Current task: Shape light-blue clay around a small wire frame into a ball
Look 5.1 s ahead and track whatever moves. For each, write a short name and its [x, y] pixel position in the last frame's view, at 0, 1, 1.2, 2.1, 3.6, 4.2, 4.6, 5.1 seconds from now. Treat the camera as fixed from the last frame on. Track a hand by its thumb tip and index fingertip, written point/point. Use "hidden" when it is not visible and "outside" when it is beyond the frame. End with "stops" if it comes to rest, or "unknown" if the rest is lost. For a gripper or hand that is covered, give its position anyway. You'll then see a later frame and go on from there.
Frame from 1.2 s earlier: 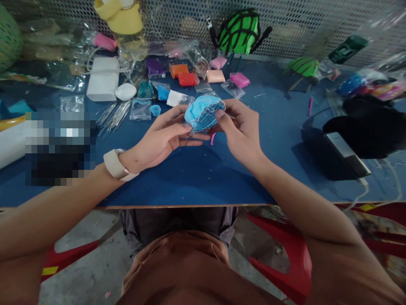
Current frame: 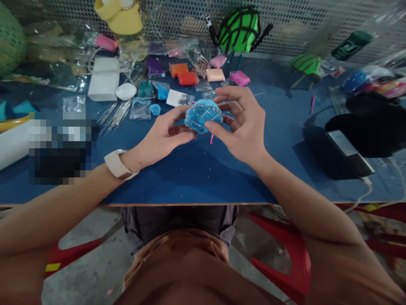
light-blue clay-covered wire frame: [204, 116] [199, 114] [202, 115] [204, 114] [183, 132] stops
small light-blue clay lump: [155, 110] [155, 110] [155, 110] [155, 110] [190, 122] [169, 109] [167, 108] [164, 108]
left hand: [200, 134]/[202, 113] [196, 127]/[193, 115] [196, 129]/[195, 116] [184, 119]/[186, 116] [205, 129]/[198, 124] [170, 114]/[176, 109] [186, 142]/[194, 119] [189, 147]/[196, 112]
right hand: [202, 124]/[213, 93] [202, 126]/[201, 101] [203, 124]/[205, 101] [205, 124]/[206, 102] [198, 129]/[194, 133] [203, 117]/[201, 120] [198, 125]/[199, 121] [202, 120]/[198, 123]

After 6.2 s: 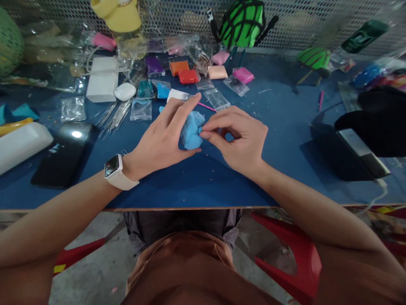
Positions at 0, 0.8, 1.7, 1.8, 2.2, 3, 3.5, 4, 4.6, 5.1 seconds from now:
light-blue clay-covered wire frame: [192, 130] [193, 134] [195, 136] [195, 137] [195, 137] [196, 139] [195, 146] [194, 137] [192, 129] [189, 124]
left hand: [204, 151]/[204, 97] [206, 144]/[212, 100] [206, 147]/[213, 102] [208, 148]/[214, 103] [207, 145]/[217, 105] [206, 157]/[210, 113] [191, 118]/[200, 132] [196, 125]/[199, 119] [197, 133]/[198, 122] [195, 131]/[199, 113]
right hand: [199, 131]/[199, 133] [200, 133]/[198, 103] [193, 145]/[192, 106] [193, 145]/[192, 108] [192, 145]/[190, 110] [201, 137]/[193, 114] [206, 142]/[192, 120] [210, 146]/[193, 136] [198, 150]/[187, 146] [198, 144]/[186, 146]

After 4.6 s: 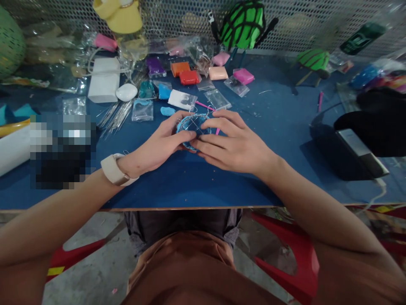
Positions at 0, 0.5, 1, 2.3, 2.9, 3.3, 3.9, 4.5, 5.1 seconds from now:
light-blue clay-covered wire frame: [193, 130] [191, 124] [190, 120] [195, 122] [192, 118] [190, 117] [194, 117] [208, 102] [205, 107]
left hand: [199, 133]/[200, 123] [197, 131]/[201, 114] [199, 128]/[200, 106] [203, 145]/[201, 108] [192, 135]/[196, 104] [197, 131]/[194, 103] [192, 131]/[196, 101] [195, 126]/[188, 117] [197, 124]/[194, 104]
right hand: [200, 150]/[189, 146] [200, 144]/[187, 146] [200, 143]/[189, 141] [207, 136]/[190, 135] [202, 141]/[183, 135] [211, 120]/[216, 112] [212, 124]/[210, 114] [218, 131]/[215, 125] [226, 110]/[223, 116]

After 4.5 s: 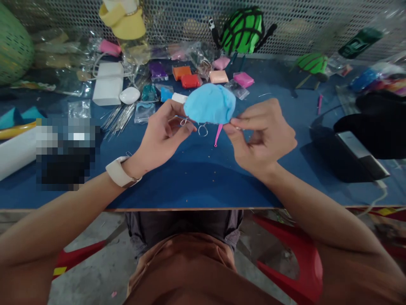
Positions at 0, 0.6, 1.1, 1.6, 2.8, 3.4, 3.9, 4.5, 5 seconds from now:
light-blue clay-covered wire frame: [209, 105] [206, 110] [201, 112] [193, 121] [202, 127] [207, 130] [211, 131] [215, 117] [199, 119]
left hand: [197, 128]/[190, 119] [199, 126]/[196, 107] [196, 125]/[191, 110] unknown
right hand: [219, 133]/[216, 127] [227, 112]/[224, 118] [223, 113]/[222, 115] [210, 130]/[217, 122] [206, 122]/[211, 122] [203, 129]/[206, 130] [209, 129]/[205, 128] [214, 116]/[214, 121] [202, 126]/[205, 103]

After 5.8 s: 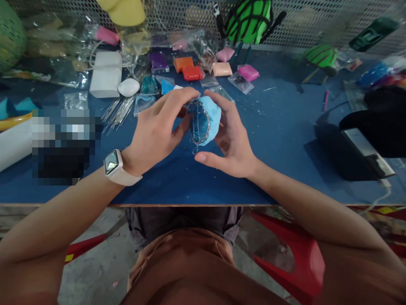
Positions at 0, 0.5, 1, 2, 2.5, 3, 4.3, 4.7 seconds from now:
light-blue clay-covered wire frame: [205, 120] [205, 125] [196, 149] [195, 156] [199, 148] [201, 147] [196, 149] [198, 151]
left hand: [188, 115]/[202, 100] [193, 116]/[204, 99] [211, 145]/[204, 118] [200, 137]/[202, 139] [201, 135]/[191, 140] [206, 153]/[199, 149] [202, 117]/[196, 141] [206, 131]/[200, 154]
right hand: [196, 165]/[202, 94] [203, 162]/[198, 101] [212, 139]/[204, 125] [212, 151]/[207, 139] [210, 141]/[209, 136] [213, 143]/[208, 142] [209, 142]/[207, 139] [208, 143]/[207, 142]

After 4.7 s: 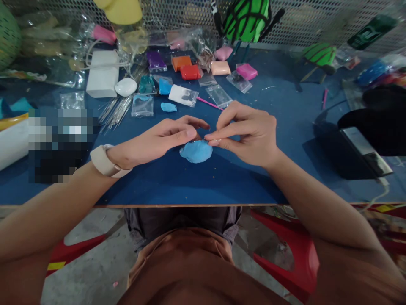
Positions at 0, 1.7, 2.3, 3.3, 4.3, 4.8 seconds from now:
light-blue clay-covered wire frame: [196, 151] [198, 144] [200, 129] [193, 112] [200, 116] [193, 113]
left hand: [204, 130]/[198, 154] [203, 124]/[191, 142] [196, 114]/[200, 121] [198, 128]/[199, 91] [203, 139]/[207, 93] [196, 117]/[201, 109]
right hand: [206, 143]/[205, 141] [206, 139]/[204, 136] [212, 136]/[209, 144] [205, 129]/[210, 109] [211, 118]/[203, 107] [197, 150]/[200, 135]

